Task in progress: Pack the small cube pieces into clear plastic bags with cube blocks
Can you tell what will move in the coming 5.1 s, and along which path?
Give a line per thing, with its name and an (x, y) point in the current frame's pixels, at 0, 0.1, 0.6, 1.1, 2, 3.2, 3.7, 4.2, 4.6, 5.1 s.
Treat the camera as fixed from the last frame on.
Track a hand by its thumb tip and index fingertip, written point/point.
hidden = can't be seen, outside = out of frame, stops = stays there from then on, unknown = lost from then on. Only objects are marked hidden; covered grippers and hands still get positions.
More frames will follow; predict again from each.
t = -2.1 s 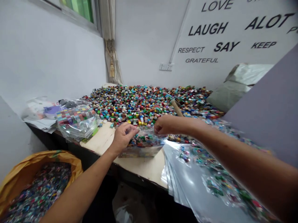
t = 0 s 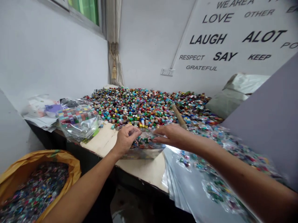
clear plastic bag filled with cube blocks: (143, 146) (144, 145) (146, 146) (147, 147) (148, 147) (149, 149) (148, 149) (150, 146) (150, 147) (147, 149)
left hand: (140, 131)/(139, 134) (140, 131)/(140, 134) (140, 131)/(139, 134) (146, 135)/(144, 130) (152, 136)/(149, 135) (150, 131)/(150, 134) (150, 130)/(150, 134) stops
right hand: (153, 138)/(154, 138) (153, 137)/(148, 134) (167, 134)/(166, 119) (159, 137)/(157, 136) (164, 136)/(163, 138) (161, 138)/(158, 139) unknown

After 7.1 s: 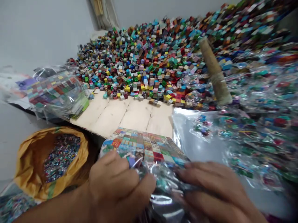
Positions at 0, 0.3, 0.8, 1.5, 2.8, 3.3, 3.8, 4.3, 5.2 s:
clear plastic bag filled with cube blocks: (147, 165) (153, 136) (143, 131) (137, 136) (132, 139) (131, 139) (125, 141) (128, 140) (131, 138)
left hand: (147, 182)/(153, 173) (155, 124)/(153, 126) (122, 121)/(123, 105) (111, 112)/(118, 111) (121, 130)/(118, 107) (121, 130)/(118, 108) (118, 131)/(118, 107) (116, 129)/(117, 108) (118, 129)/(117, 109)
right hand: (181, 187)/(173, 174) (161, 131)/(153, 124) (159, 116)/(155, 117) (156, 118)/(152, 116) (134, 120)/(129, 117) (128, 117)/(124, 110) (104, 119)/(100, 112) (109, 125)/(113, 117) (124, 104)/(121, 110)

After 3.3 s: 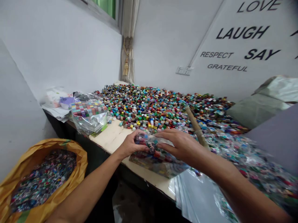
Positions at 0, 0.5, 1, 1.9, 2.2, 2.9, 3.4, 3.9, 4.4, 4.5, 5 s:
clear plastic bag filled with cube blocks: (156, 158) (155, 157) (155, 158) (157, 156) (157, 156) (158, 154) (158, 153) (157, 154) (159, 154) (161, 155) (164, 156)
right hand: (158, 142)/(153, 138) (149, 139)/(143, 135) (145, 145)/(144, 141) (157, 135)/(151, 137) (154, 137)/(155, 141) (155, 137)/(152, 139) (158, 132)/(158, 135) (156, 137)/(152, 139) (195, 156)/(198, 131) (187, 166)/(186, 141) (179, 159)/(179, 152)

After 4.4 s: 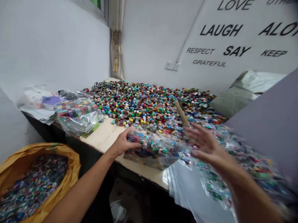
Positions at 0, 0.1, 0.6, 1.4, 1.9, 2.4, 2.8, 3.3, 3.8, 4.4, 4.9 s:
clear plastic bag filled with cube blocks: (152, 149) (154, 150) (156, 150) (159, 151) (161, 150) (162, 153) (160, 152) (157, 153) (155, 155) (158, 156) (162, 155)
left hand: (143, 145)/(139, 133) (143, 146)/(138, 132) (145, 143)/(141, 136) (154, 152)/(155, 135) (155, 148)/(153, 138) (157, 148)/(155, 142) (158, 147)/(154, 143) (157, 144)/(153, 141) (158, 145)/(154, 144) (156, 142)/(156, 141) (156, 142)/(160, 138)
right hand: (185, 147)/(186, 124) (178, 158)/(176, 134) (170, 151)/(170, 145) (174, 150)/(172, 145) (169, 152)/(167, 130) (173, 148)/(168, 135) (175, 141)/(170, 141) (165, 141)/(165, 142) (161, 144)/(161, 142) (166, 139)/(168, 139) (188, 145)/(183, 146)

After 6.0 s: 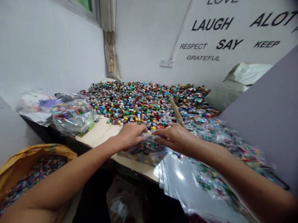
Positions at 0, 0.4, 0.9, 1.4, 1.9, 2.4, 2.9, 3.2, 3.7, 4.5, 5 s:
left hand: (144, 137)/(145, 133) (144, 136)/(143, 134) (144, 143)/(145, 135) (145, 141)/(144, 137) (143, 142)/(145, 138) (143, 143)/(145, 138) (143, 143)/(145, 139) (143, 142)/(145, 139) (143, 143)/(146, 139) (146, 140)/(144, 137) (137, 138)/(142, 124)
right hand: (158, 137)/(154, 137) (158, 139)/(153, 136) (155, 139)/(155, 142) (152, 141)/(154, 145) (170, 140)/(169, 145) (168, 138)/(168, 144) (167, 144)/(168, 149) (164, 145)/(167, 151) (169, 137)/(171, 137) (147, 142)/(144, 137) (149, 139)/(145, 138)

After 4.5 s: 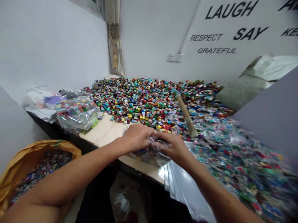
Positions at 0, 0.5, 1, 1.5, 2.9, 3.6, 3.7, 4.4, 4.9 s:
clear plastic bag filled with cube blocks: (149, 152) (146, 149) (145, 147) (147, 147) (148, 177) (145, 148) (145, 147) (148, 152) (68, 219)
left hand: (152, 141)/(150, 138) (143, 139)/(148, 123) (137, 129)/(135, 130) (141, 136)/(139, 130) (136, 178)/(144, 177) (138, 150)/(134, 134) (138, 149)/(134, 133) (154, 143)/(149, 141) (74, 202)/(69, 201)
right hand: (154, 144)/(150, 138) (156, 140)/(152, 139) (157, 138)/(152, 138) (157, 139)/(152, 138) (167, 185)/(163, 167) (153, 149)/(152, 140) (154, 148)/(152, 139) (158, 137)/(156, 140) (63, 200)/(81, 182)

